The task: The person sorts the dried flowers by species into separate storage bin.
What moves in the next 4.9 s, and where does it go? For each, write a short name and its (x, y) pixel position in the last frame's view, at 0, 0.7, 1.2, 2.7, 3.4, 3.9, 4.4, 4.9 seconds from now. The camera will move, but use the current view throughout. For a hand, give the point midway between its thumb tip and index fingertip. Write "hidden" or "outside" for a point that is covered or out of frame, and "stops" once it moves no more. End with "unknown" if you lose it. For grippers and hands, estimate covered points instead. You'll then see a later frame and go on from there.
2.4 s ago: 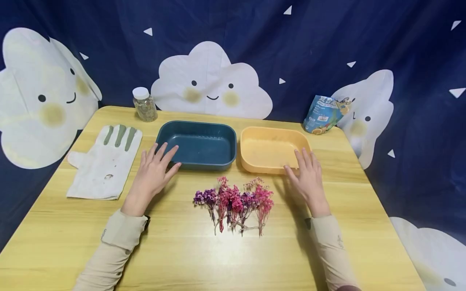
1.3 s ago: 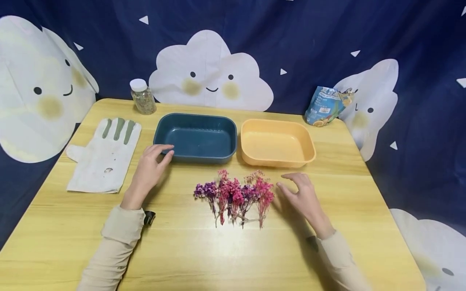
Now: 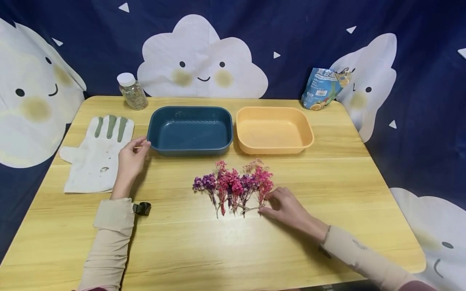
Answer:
pink dried flower sprig: (263, 183) (264, 181) (266, 182) (222, 119) (183, 120) (183, 131) stops
right hand: (263, 206) (264, 208) (267, 209) (226, 145) (194, 138) (196, 144) (210, 137) (231, 169)

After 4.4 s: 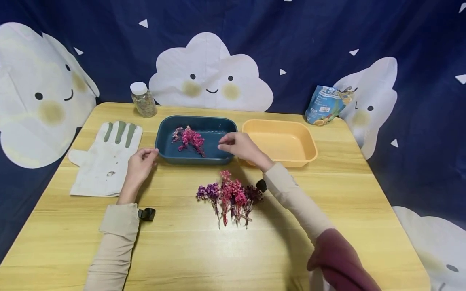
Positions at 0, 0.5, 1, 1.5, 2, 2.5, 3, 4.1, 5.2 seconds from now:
pink dried flower sprig: (239, 197) (239, 197) (239, 197) (239, 197) (238, 198) (240, 196) (244, 196) (243, 193) (247, 190)
right hand: (216, 146) (236, 178) (242, 212) (239, 222) (236, 222) (243, 224) (246, 224) (246, 218) (250, 216)

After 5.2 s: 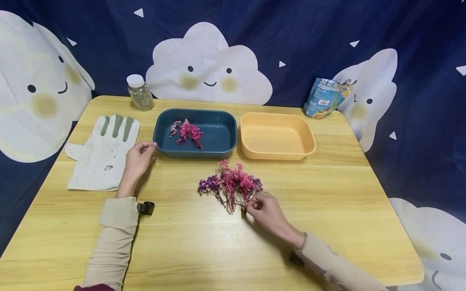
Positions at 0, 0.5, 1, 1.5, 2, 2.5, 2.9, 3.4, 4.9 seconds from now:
right hand: (249, 210) (249, 204) (250, 209) (247, 210) (248, 208) (243, 203) (250, 202) (250, 202) (249, 198)

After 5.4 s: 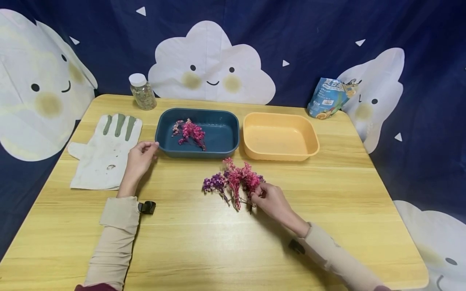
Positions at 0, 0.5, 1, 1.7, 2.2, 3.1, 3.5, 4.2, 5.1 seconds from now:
pink dried flower sprig: (250, 179) (252, 178) (253, 174) (239, 137) (212, 125) (205, 139) stops
right hand: (254, 200) (253, 198) (251, 195) (239, 156) (215, 141) (224, 146) (231, 170) (236, 197) (240, 200)

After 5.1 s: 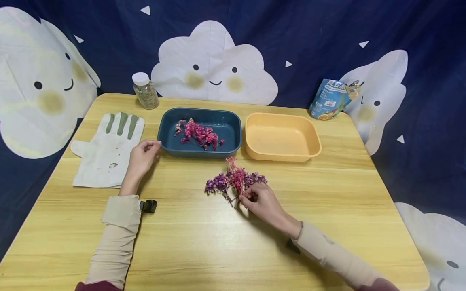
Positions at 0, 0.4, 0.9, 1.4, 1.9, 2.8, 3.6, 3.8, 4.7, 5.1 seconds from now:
coral pink dried flower sprig: (236, 177) (237, 178) (242, 173) (243, 154) (228, 130) (211, 131) stops
left hand: (157, 143) (157, 143) (157, 143) (157, 143) (157, 143) (157, 143) (155, 142) (152, 139) (230, 193) (234, 194)
right hand: (242, 200) (243, 200) (246, 197) (245, 179) (231, 150) (215, 142) (255, 135) (268, 136) (320, 147) (320, 148)

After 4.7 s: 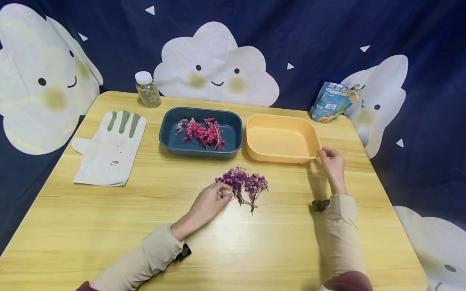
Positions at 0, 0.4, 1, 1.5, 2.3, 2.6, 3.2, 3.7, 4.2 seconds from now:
purple dried flower sprig: (227, 181) (227, 180) (227, 177) (226, 175) (250, 134) (266, 127) (269, 144) stops
left hand: (231, 193) (235, 194) (233, 193) (229, 195) (248, 151) (259, 144) (259, 144) (260, 147) (238, 175)

